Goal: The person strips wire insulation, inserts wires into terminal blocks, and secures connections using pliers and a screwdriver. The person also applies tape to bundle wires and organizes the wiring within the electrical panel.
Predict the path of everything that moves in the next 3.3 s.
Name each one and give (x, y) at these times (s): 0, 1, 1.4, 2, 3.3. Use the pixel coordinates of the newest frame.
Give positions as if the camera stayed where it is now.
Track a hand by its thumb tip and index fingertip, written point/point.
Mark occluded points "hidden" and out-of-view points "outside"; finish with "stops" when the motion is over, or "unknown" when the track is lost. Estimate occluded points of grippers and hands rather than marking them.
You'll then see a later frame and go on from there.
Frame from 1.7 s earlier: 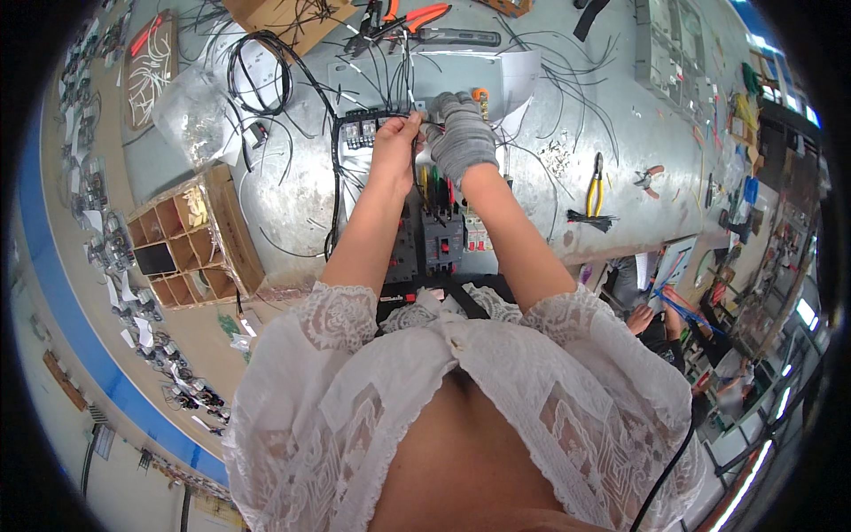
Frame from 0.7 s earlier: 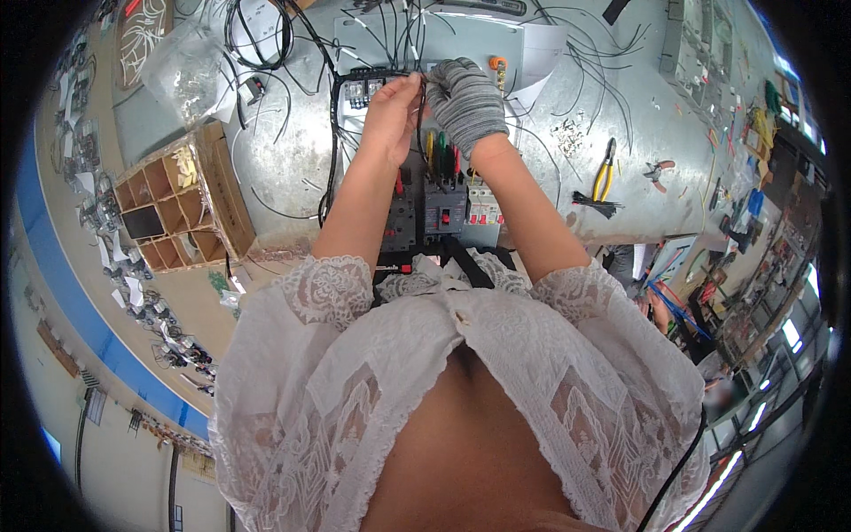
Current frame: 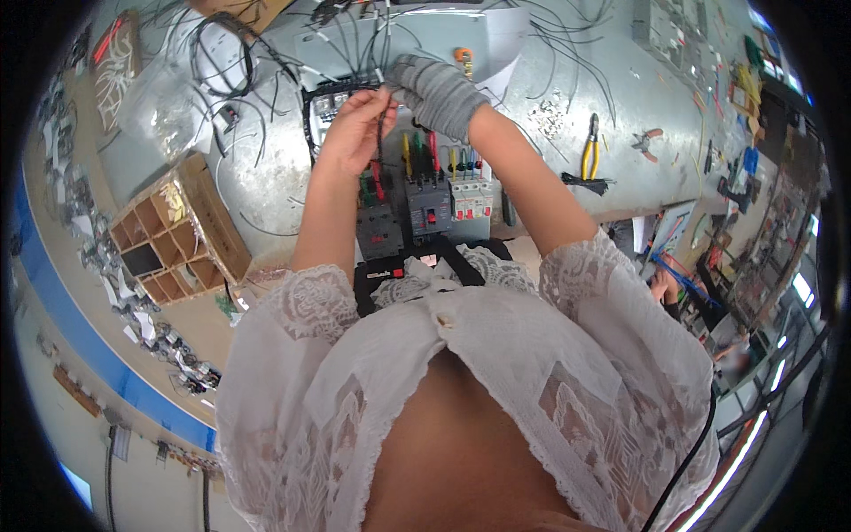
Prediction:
left hand: (383, 91)/(383, 95) (386, 98)/(388, 106) (410, 99)/(409, 103) (383, 95)/(386, 88) (373, 78)/(373, 79)

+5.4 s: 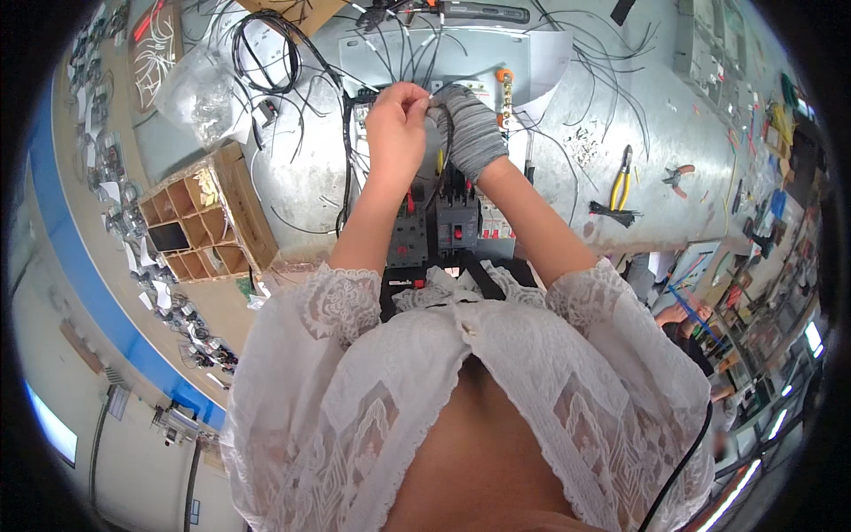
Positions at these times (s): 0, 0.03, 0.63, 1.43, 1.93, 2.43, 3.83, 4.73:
left hand: (418, 103)/(420, 100) (420, 103)/(422, 101) (425, 109)/(424, 108) (434, 104)/(440, 103) (430, 109)/(436, 110) (431, 107)/(437, 109) (436, 111)/(437, 105) (440, 116)/(443, 105)
right hand: (435, 112)/(433, 103) (436, 112)/(436, 103) (439, 97)/(432, 103) (461, 124)/(465, 122) (490, 144)/(492, 134) (493, 149)/(505, 143) (444, 103)/(441, 113) (446, 101)/(445, 104)

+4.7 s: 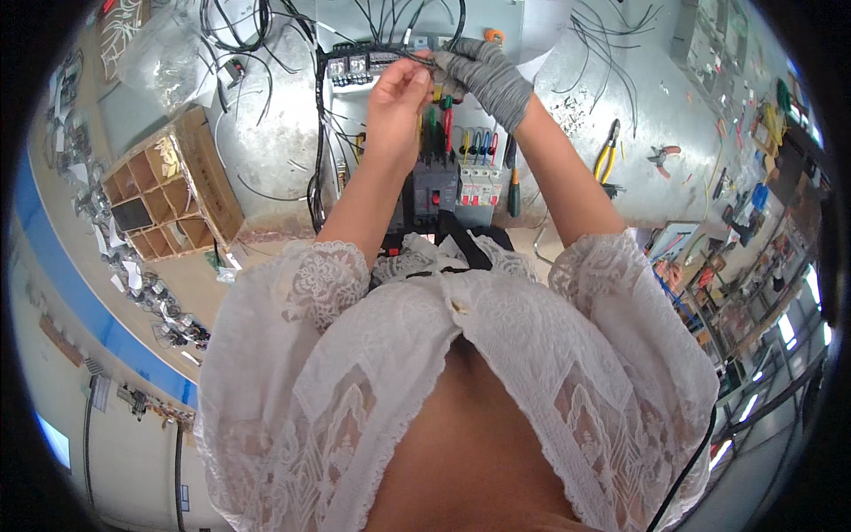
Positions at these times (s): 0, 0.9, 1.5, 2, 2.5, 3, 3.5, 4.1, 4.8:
black wire bundle: (423, 60) (424, 65) (433, 59) (434, 56) (432, 63) (443, 55) (447, 59) (442, 60) (457, 53)
left hand: (426, 72)/(430, 62) (438, 79)/(436, 85) (435, 65)/(437, 56) (442, 60)/(445, 62) (438, 71)/(443, 75) (448, 60)/(451, 57) (459, 69)/(461, 81) (485, 95)/(466, 99) (463, 59)/(465, 51)
right hand: (434, 57)/(431, 61) (443, 71)/(434, 54) (449, 64)/(447, 75) (467, 67)/(468, 53) (453, 55)/(443, 61) (473, 67)/(475, 87) (477, 72)/(477, 58) (468, 76)/(458, 59) (495, 61)/(494, 71)

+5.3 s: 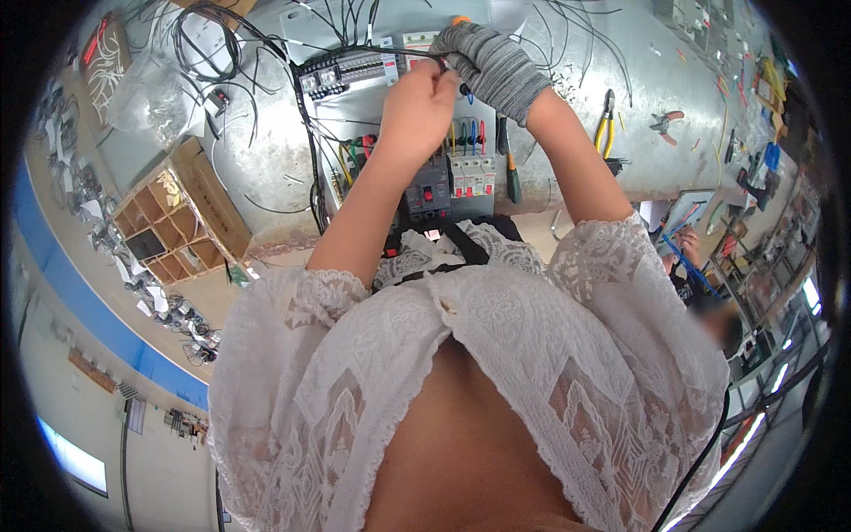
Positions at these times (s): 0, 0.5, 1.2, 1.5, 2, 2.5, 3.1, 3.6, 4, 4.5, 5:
black wire bundle: (418, 53) (421, 53) (413, 52) (389, 38) (359, 35) (361, 36) (377, 38) (385, 37) (392, 35) stops
left hand: (450, 71)/(444, 84) (435, 61)/(435, 50) (444, 71)/(447, 73) (336, 65)/(335, 57) (290, 56)/(289, 59) (299, 63)/(290, 68) (354, 51)/(365, 34) (375, 58)/(376, 33) (384, 59)/(380, 31) (375, 63)/(392, 35) (377, 57)/(391, 30)
right hand: (452, 61)/(439, 44) (448, 45)/(444, 53) (440, 58)/(436, 47) (441, 38)/(434, 28) (424, 31)/(420, 24) (422, 31)/(409, 23) (425, 26)/(416, 22) (425, 30)/(417, 21) (413, 23)/(418, 13) (424, 17)/(430, 15) (393, 25)/(399, 29)

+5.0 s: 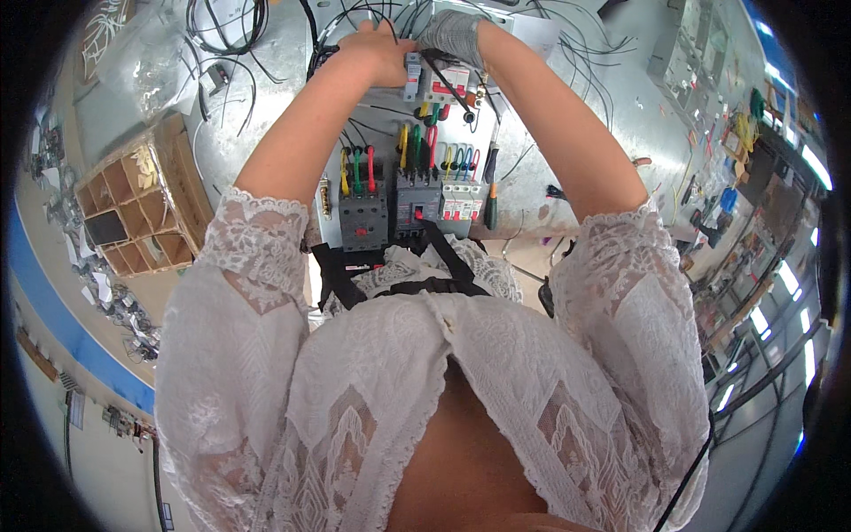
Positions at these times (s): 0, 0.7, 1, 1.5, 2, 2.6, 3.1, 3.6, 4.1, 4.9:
black wire bundle: (420, 51) (419, 57) (418, 58) (415, 53) (413, 49) (420, 49) (421, 42) (421, 47) (418, 51) (382, 46)
left hand: (395, 69)/(412, 45) (392, 73)/(413, 47) (385, 66)/(414, 48) (380, 43)/(390, 37) (394, 42)/(402, 37) (392, 58)/(416, 43) (406, 45)/(414, 36) (407, 43)/(411, 39) (405, 38)/(412, 34) (300, 76)/(297, 68)
right hand: (422, 42)/(423, 46) (411, 122)/(415, 92) (408, 125)/(419, 94) (426, 46)/(436, 49) (417, 47)/(430, 42) (438, 70)/(436, 52) (445, 42)/(452, 37) (423, 45)/(434, 59) (411, 48)/(415, 62) (426, 51)/(434, 40)

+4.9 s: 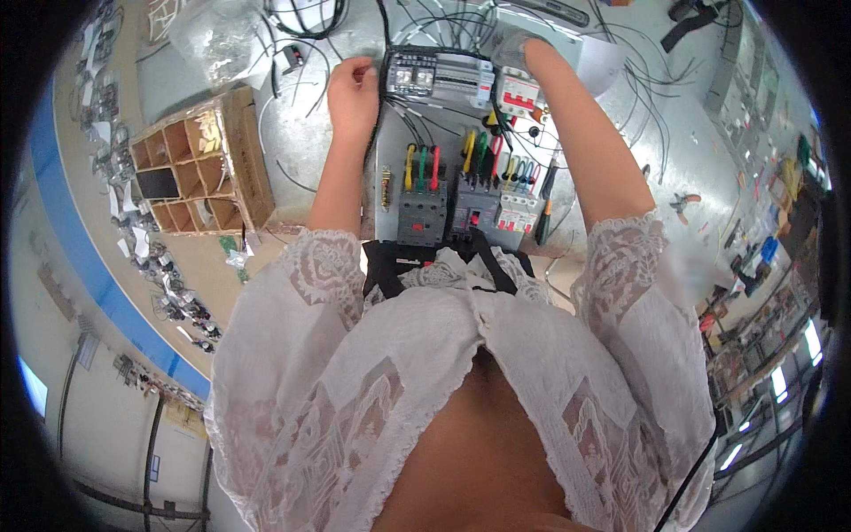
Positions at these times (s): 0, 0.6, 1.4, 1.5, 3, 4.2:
black wire bundle: (452, 52) (448, 53) (394, 42) (396, 42) (438, 55) (417, 50)
black cable tie: hidden hidden (614, 223) (620, 234) (427, 49) (398, 51)
left hand: (371, 71)/(368, 63) (380, 64)/(375, 68) (348, 53)/(349, 54) (350, 53)/(351, 54) (391, 68)/(392, 58) (374, 70)/(373, 64)
right hand: (493, 61)/(501, 52) (503, 60)/(505, 53) (623, 231)/(620, 230) (629, 234)/(625, 233) (486, 42)/(482, 43) (428, 51)/(435, 47)

